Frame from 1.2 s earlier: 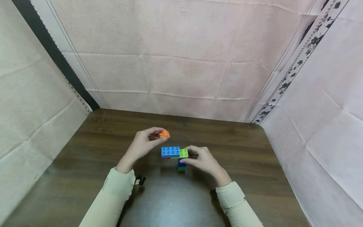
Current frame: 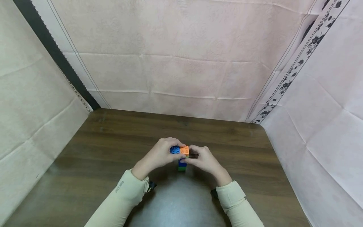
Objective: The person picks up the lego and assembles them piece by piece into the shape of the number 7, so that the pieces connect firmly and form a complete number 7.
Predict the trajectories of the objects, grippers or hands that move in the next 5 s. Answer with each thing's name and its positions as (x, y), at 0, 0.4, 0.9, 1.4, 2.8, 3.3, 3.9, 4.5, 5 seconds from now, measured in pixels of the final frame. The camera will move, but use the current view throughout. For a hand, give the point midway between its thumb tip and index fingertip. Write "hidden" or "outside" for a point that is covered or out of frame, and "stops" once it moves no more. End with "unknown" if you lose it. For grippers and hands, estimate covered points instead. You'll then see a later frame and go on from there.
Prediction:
small orange lego brick: (184, 151) (184, 151) (185, 151) (185, 151) (185, 151) (185, 150) (186, 142) (184, 143) (182, 145)
blue, green and red lego assembly shaped like a 7: (180, 158) (179, 156) (178, 157) (178, 156) (179, 157) (179, 156) (182, 150) stops
left hand: (184, 152) (181, 151) (168, 153) (167, 154) (165, 153) (165, 151) (166, 140) (166, 141) (166, 145)
right hand: (181, 157) (181, 156) (181, 153) (182, 154) (182, 154) (185, 154) (186, 147) (184, 149) (182, 151)

